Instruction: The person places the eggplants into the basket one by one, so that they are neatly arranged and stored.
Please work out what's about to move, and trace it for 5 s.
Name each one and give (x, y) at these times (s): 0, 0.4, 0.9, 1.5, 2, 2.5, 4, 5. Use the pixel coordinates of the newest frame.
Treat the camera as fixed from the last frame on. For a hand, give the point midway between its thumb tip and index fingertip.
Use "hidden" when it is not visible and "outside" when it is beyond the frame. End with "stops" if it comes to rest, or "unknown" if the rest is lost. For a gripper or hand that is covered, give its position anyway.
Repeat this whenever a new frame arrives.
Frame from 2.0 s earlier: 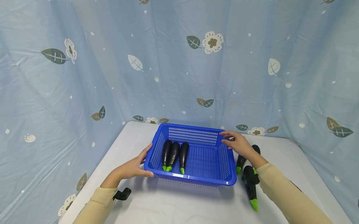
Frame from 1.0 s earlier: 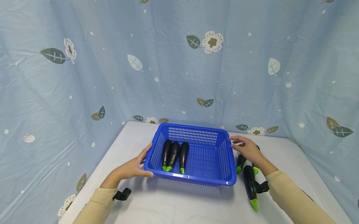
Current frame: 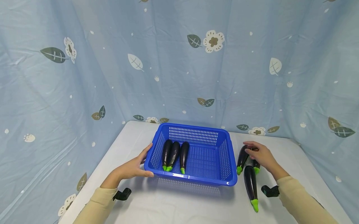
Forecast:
dark purple eggplant with green stem: (256, 161) (256, 161) (256, 161) (257, 158) (258, 159) (262, 162) (254, 154) (242, 148)
right hand: (245, 148) (250, 149) (257, 151) (256, 152) (259, 154) (262, 155) (255, 147) (241, 141)

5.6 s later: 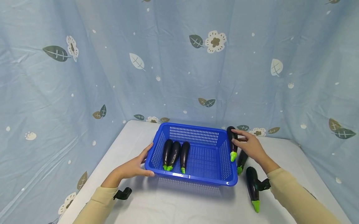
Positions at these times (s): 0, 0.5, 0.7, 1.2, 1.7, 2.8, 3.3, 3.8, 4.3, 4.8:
dark purple eggplant with green stem: (233, 142) (222, 142) (218, 141) (211, 143) (205, 149) (196, 155) (193, 159) stops
right hand: (233, 136) (221, 135) (217, 135) (209, 137) (202, 142) (193, 150) (192, 151) (197, 147) (201, 145) (210, 141)

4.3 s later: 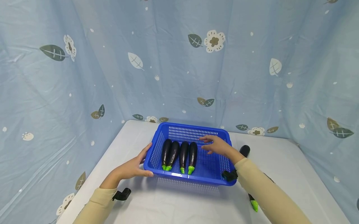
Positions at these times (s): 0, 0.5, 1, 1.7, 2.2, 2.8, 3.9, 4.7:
large dark purple eggplant with green stem: (252, 200) (252, 200) (252, 200) (252, 200) (252, 200) (252, 200) (254, 188) (257, 184)
right hand: (200, 144) (209, 141) (220, 140) (230, 143) (242, 150) (251, 159) (250, 172) (253, 170)

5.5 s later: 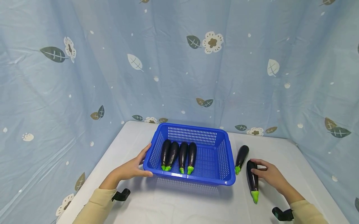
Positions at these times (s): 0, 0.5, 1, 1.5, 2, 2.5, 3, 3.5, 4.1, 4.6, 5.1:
large dark purple eggplant with green stem: (253, 180) (251, 172) (246, 162) (242, 158) (237, 154) (230, 151) (221, 148) (213, 148) (206, 152) (203, 155) (201, 158)
right hand: (251, 166) (249, 159) (245, 150) (240, 145) (236, 141) (228, 137) (220, 135) (212, 136) (203, 139) (199, 145) (198, 149)

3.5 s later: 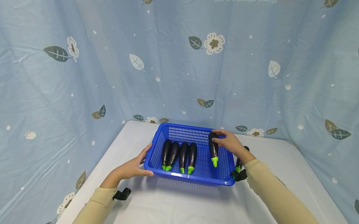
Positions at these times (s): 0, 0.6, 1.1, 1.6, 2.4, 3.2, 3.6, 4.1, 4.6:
large dark purple eggplant with green stem: (214, 149) (206, 152) (203, 155) (201, 159) stops
right hand: (212, 136) (204, 140) (200, 145) (198, 149) (201, 147) (207, 142) (214, 139) (222, 136) (232, 139)

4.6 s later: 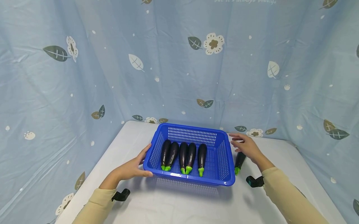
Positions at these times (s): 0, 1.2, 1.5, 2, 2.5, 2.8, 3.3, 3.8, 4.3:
dark purple eggplant with green stem: (240, 161) (240, 161) (241, 158) (242, 159) (245, 163) (246, 166) (247, 166) (244, 159) (238, 152)
right hand: (231, 139) (245, 150) (245, 150) (244, 152) (247, 154) (247, 157) (248, 155) (244, 150) (239, 142)

